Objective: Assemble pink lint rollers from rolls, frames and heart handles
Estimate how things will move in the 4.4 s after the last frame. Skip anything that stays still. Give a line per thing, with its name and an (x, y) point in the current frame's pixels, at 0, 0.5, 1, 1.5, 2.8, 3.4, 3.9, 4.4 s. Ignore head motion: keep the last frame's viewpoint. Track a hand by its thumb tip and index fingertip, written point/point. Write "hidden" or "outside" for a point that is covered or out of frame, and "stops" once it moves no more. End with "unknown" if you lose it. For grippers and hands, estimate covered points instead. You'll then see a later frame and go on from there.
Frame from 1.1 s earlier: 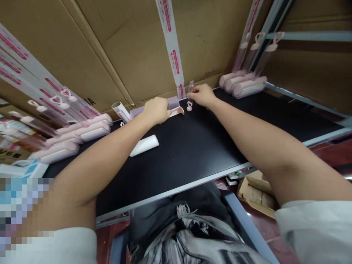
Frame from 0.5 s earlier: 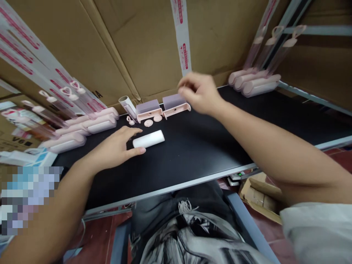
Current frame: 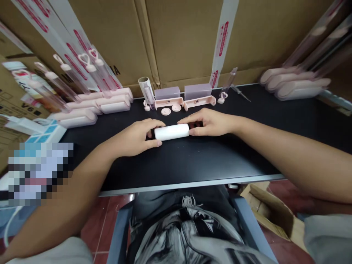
white lint roll: (172, 132) (172, 131) (172, 131) (173, 130) (172, 128) (177, 120) (196, 85) (244, 44)
round pink end cap: hidden hidden hidden (156, 133) (156, 132) (160, 132) (170, 131) hidden
round pink end cap: hidden hidden hidden hidden hidden (191, 125) (191, 125) (206, 119)
left hand: (160, 143)/(164, 128) (156, 140)/(161, 127) (156, 139)/(162, 127) (157, 139)/(162, 127) (159, 138)/(162, 125) (161, 139)/(163, 127) (166, 129)/(168, 131) (216, 152)/(204, 127)
right hand: (190, 134)/(176, 129) (189, 134)/(176, 129) (189, 133)/(177, 129) (190, 132)/(178, 128) (185, 133)/(179, 124) (188, 120)/(183, 107) (213, 81)/(212, 72) (261, 38)/(265, 19)

